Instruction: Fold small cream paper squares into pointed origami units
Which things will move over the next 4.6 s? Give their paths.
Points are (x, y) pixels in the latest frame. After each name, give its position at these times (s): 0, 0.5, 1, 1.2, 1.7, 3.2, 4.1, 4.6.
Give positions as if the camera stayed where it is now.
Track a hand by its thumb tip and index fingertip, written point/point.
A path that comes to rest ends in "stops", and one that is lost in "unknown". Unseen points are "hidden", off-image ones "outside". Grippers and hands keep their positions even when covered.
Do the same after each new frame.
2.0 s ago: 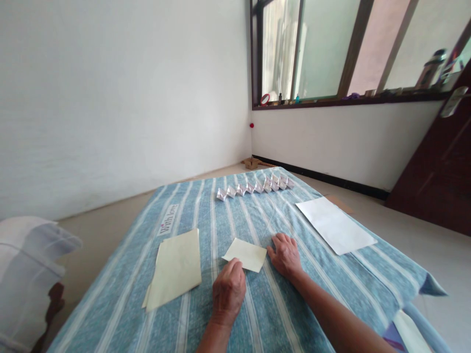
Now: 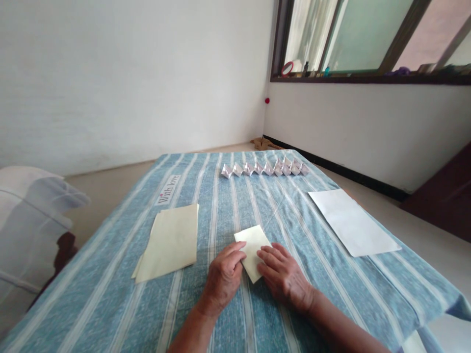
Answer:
small cream paper sheet: (254, 250) (250, 254) (249, 252) (250, 249) (261, 258) (259, 251) stops
left hand: (233, 260)/(247, 258) (234, 256)/(243, 258) (238, 268)/(250, 268) (237, 276)/(255, 267) (249, 275)/(261, 280) (245, 262)/(248, 245) (244, 261)/(246, 243) (252, 267)/(258, 261)
right hand: (262, 271)/(257, 273) (257, 281)/(249, 279) (255, 274)/(252, 283) (255, 273)/(251, 279) (267, 288)/(258, 282) (270, 249)/(268, 250) (273, 248)/(273, 236) (272, 248)/(272, 235)

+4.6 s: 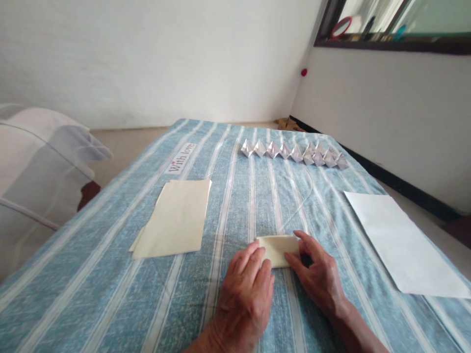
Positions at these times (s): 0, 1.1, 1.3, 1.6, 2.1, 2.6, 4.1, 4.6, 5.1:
left hand: (266, 272)/(274, 265) (279, 291)/(279, 264) (280, 290)/(279, 264) (278, 290)/(278, 265) stops
right hand: (292, 252)/(293, 235) (291, 250)/(294, 235) (291, 251)/(293, 235) (291, 251)/(293, 235) (291, 250)/(293, 235) (292, 249)/(293, 235) (299, 255)/(290, 239) (303, 250)/(294, 242) (284, 261)/(274, 253)

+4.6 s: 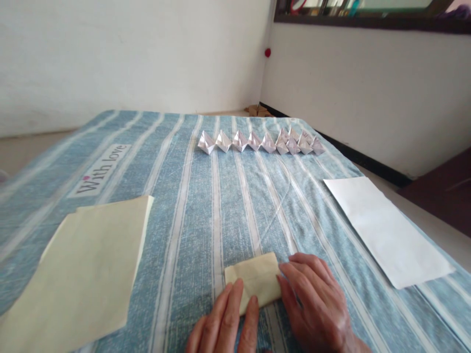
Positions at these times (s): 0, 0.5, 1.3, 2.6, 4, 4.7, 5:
small cream paper sheet: (254, 281) (253, 281) (255, 290) (256, 292) (256, 288) (256, 286) (256, 283)
right hand: (290, 281)/(276, 275) (265, 311)/(251, 297) (253, 325)/(251, 300) outside/(238, 309) outside/(245, 315) (270, 346)/(263, 309) (276, 335)/(269, 302)

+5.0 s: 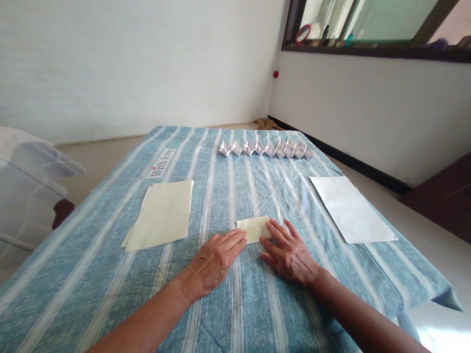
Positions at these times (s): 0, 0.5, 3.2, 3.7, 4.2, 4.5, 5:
right hand: (263, 254)/(261, 241) (271, 251)/(273, 234) (266, 227)/(266, 215) (265, 227)/(266, 218) (270, 229)/(265, 226) (253, 253)/(248, 247) (252, 260)/(247, 247)

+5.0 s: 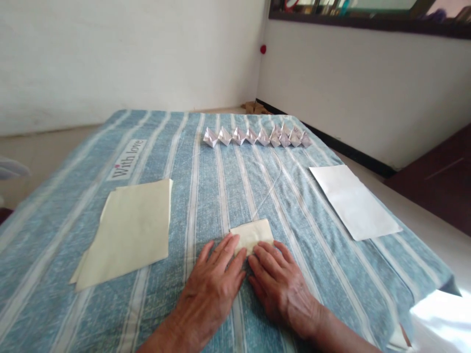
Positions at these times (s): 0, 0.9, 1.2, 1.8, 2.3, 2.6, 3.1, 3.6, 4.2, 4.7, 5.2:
left hand: (240, 266)/(247, 254) (232, 246)/(240, 243) (232, 249)/(241, 238) (232, 253)/(234, 233) (234, 247)/(231, 228) (235, 247)/(231, 227) (234, 246)/(230, 226) (234, 245)/(231, 226) (231, 236)/(232, 226) (232, 235)/(231, 226) (230, 231)/(228, 224)
right hand: (253, 276)/(246, 261) (254, 276)/(245, 265) (250, 276)/(241, 262) (242, 280)/(239, 262) (238, 279)/(243, 259) (249, 269)/(255, 254) (267, 255)/(273, 246) (240, 281)/(240, 258) (230, 288)/(237, 256) (231, 287)/(237, 257) (232, 286)/(238, 260)

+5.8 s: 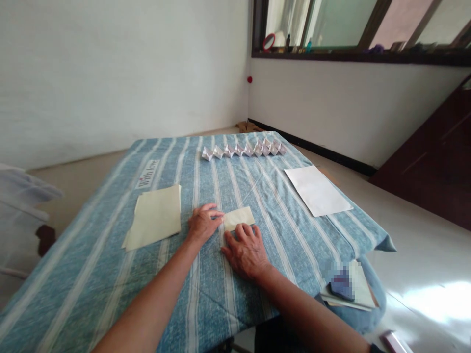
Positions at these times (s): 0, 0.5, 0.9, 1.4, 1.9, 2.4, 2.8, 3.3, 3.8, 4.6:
left hand: (220, 217)/(223, 216) (217, 213)/(216, 211) (221, 227)/(226, 220) stops
right hand: (222, 249)/(226, 235) (224, 250)/(225, 237) (224, 251)/(224, 233) (225, 251)/(225, 235) (227, 249)/(228, 236) (226, 249)/(228, 236) (226, 249)/(228, 236) (226, 249)/(228, 237) (250, 233)/(252, 230) (254, 232)/(256, 231)

